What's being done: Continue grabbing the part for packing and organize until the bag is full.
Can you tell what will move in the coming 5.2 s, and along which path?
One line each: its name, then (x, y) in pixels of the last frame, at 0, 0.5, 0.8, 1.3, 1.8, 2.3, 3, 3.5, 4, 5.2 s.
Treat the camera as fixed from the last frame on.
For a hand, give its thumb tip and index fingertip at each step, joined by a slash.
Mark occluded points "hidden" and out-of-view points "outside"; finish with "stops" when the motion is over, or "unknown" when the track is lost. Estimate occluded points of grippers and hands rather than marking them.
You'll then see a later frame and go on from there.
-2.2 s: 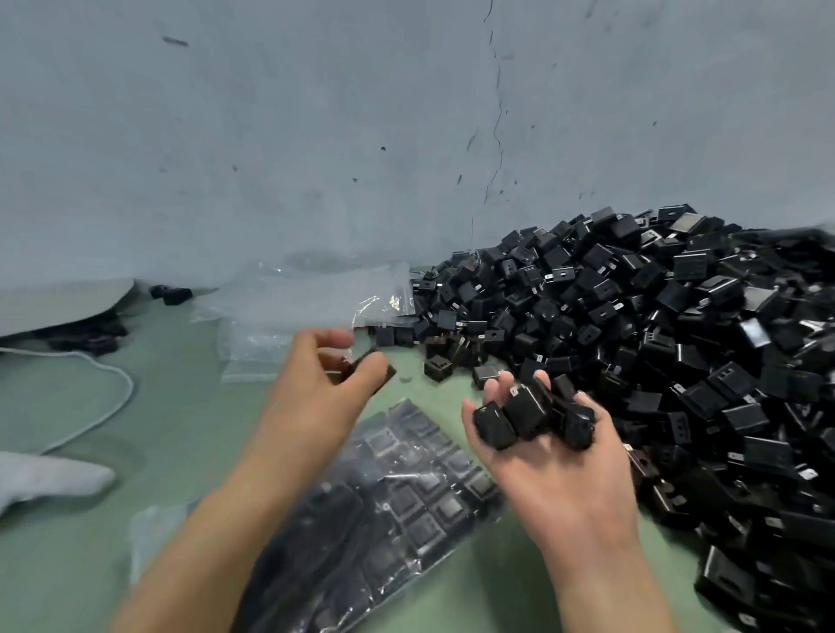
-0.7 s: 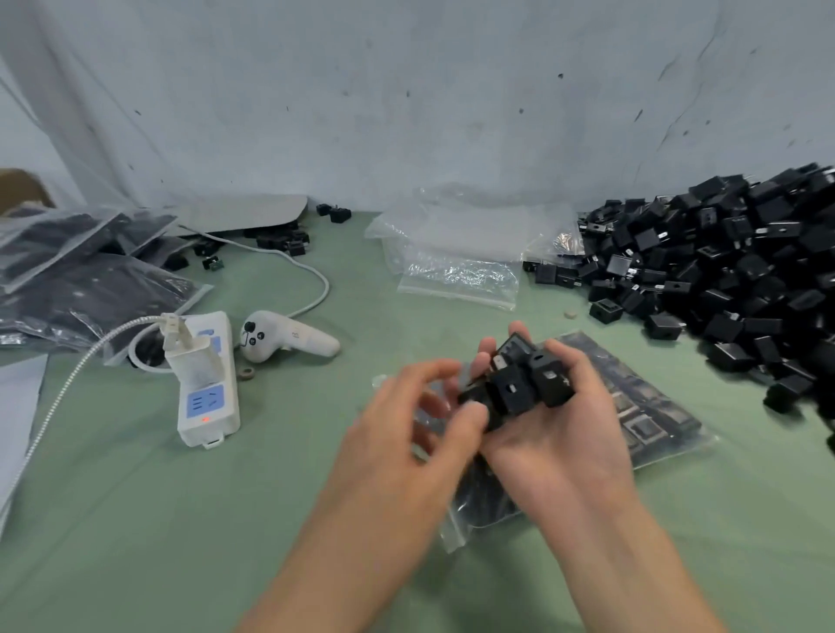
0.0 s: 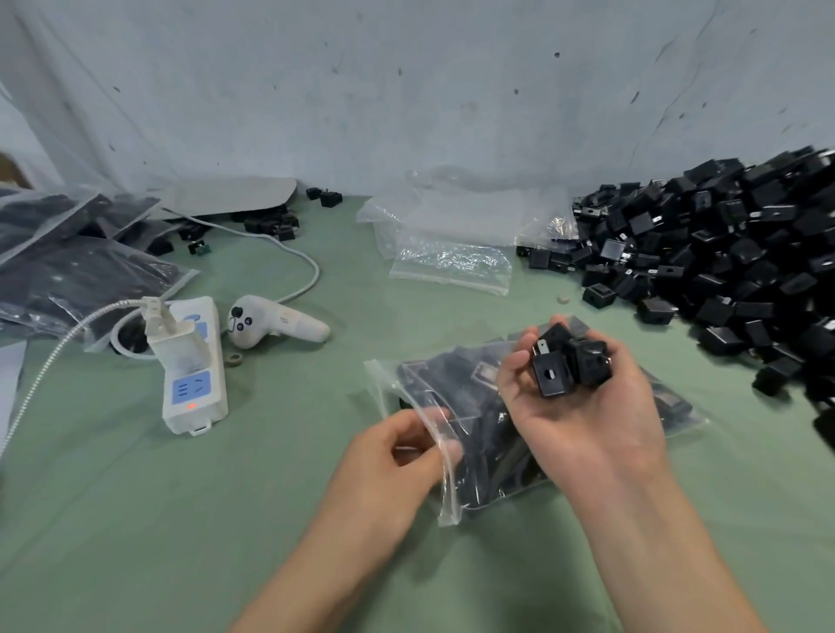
clear zip bag of black parts: (502, 418) (501, 421) (596, 398) (596, 398) (499, 428) (564, 398) (553, 400) (536, 403) (539, 394) (574, 389)
handful of black plastic parts: (568, 362) (547, 360) (509, 369) (546, 369) (546, 367) (484, 375) (521, 360) (346, 411) (404, 414) (432, 369)
left hand: (456, 447)/(457, 419) (448, 438)/(464, 416) (458, 382)/(444, 361) (415, 437)/(406, 432) (450, 406)/(452, 413) (428, 395)/(438, 408) (426, 385)/(442, 382) (348, 371)/(371, 370) (412, 402)/(412, 381) (502, 383)/(502, 383)
right hand: (573, 325)/(555, 314) (552, 322)/(530, 309) (508, 325)/(493, 314) (545, 326)/(528, 319) (542, 324)/(530, 316) (475, 334)/(456, 318) (526, 304)/(489, 305) (362, 355)/(346, 329) (436, 412)/(456, 416) (473, 393)/(471, 386)

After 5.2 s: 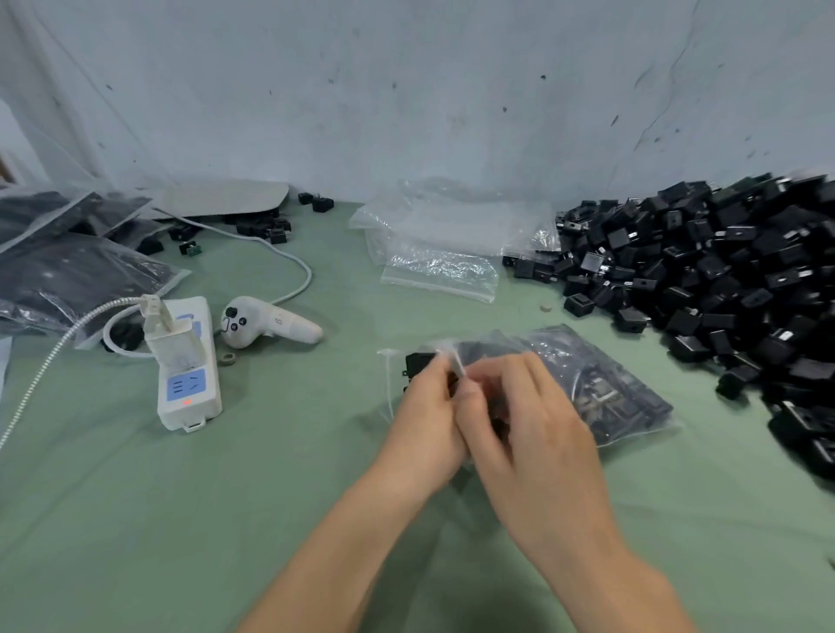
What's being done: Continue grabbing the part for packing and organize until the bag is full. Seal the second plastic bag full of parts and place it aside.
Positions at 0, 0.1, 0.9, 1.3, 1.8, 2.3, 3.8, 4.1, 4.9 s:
clear zip bag of black parts: (555, 385) (553, 387) (538, 392) (545, 376) (543, 271) (510, 319) (477, 395) stops
left hand: (490, 382)/(489, 382) (488, 374)/(470, 371) (447, 418)/(461, 404) (381, 351)/(369, 319) (448, 117)/(444, 137) (417, 287)/(429, 295) (383, 452)/(389, 489) (382, 447)/(388, 484) (379, 448)/(385, 482)
right hand: (464, 389)/(462, 383) (463, 423)/(459, 380) (470, 461)/(481, 450) (515, 419)/(508, 402) (673, 120)/(637, 149) (614, 329)/(595, 346) (578, 465)/(588, 436) (450, 475)/(432, 506) (397, 457)/(380, 483)

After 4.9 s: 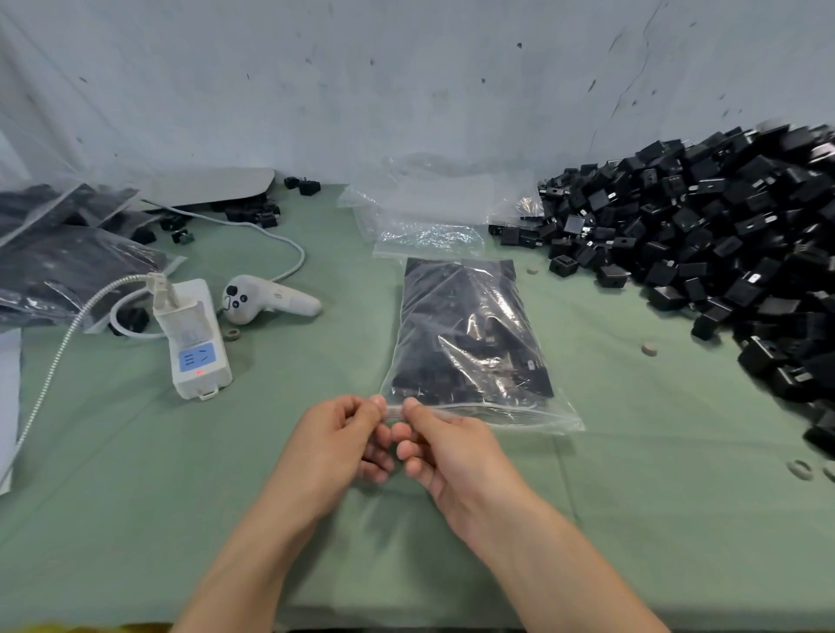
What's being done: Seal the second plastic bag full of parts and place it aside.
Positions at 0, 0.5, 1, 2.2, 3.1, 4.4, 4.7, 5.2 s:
left hand: (382, 398)/(390, 427) (391, 395)/(399, 425) (390, 395)/(402, 421) (397, 390)/(405, 424) (398, 394)/(409, 426) (431, 391)/(468, 421) (422, 393)/(452, 421) (420, 391)/(448, 420)
right hand: (399, 404)/(385, 424) (400, 405)/(382, 418) (400, 405)/(382, 414) (402, 396)/(389, 412) (415, 404)/(410, 423) (450, 415)/(467, 425) (468, 410)/(483, 414) (492, 412)/(508, 415)

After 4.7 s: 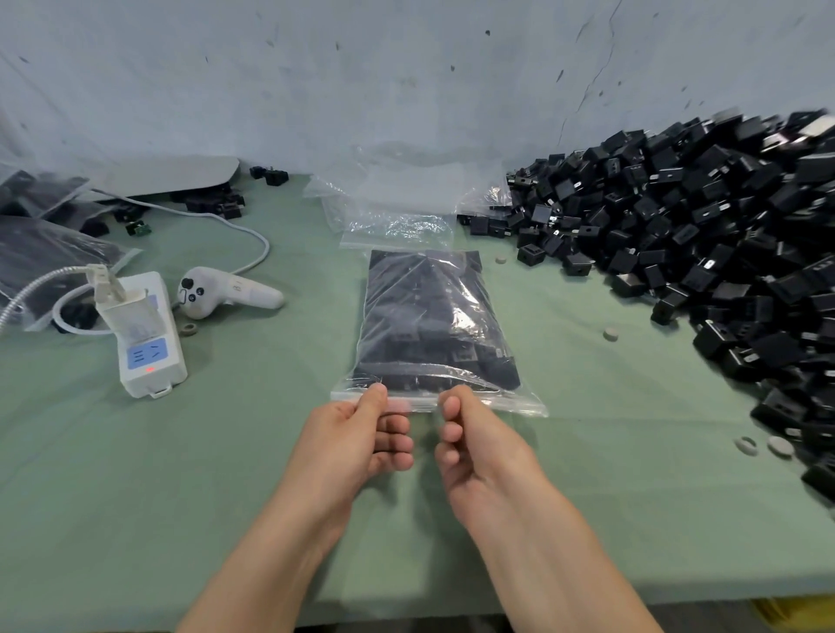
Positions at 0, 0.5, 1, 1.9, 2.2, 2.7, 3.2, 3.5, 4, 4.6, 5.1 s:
clear zip bag of black parts: (432, 329) (433, 329) (433, 330) (403, 338) (400, 348) (394, 343) (396, 340) (393, 339) (399, 337) (475, 364) (452, 364)
left hand: (384, 384)/(414, 410) (381, 382)/(410, 410) (378, 383)/(406, 409) (303, 365)/(328, 382) (402, 409)/(405, 449) (433, 438)/(439, 489) (404, 405)/(417, 441) (412, 413)/(417, 464) (358, 390)/(355, 413) (194, 387)/(212, 398) (425, 340)/(430, 380)
right hand: (430, 400)/(442, 403) (454, 400)/(468, 403) (498, 400)/(517, 403) (606, 369)/(616, 381) (475, 412)/(465, 455) (436, 428)/(432, 478) (437, 421)/(431, 455) (424, 417)/(414, 466) (452, 398)/(441, 443) (612, 368)/(608, 414) (492, 323)/(500, 376)

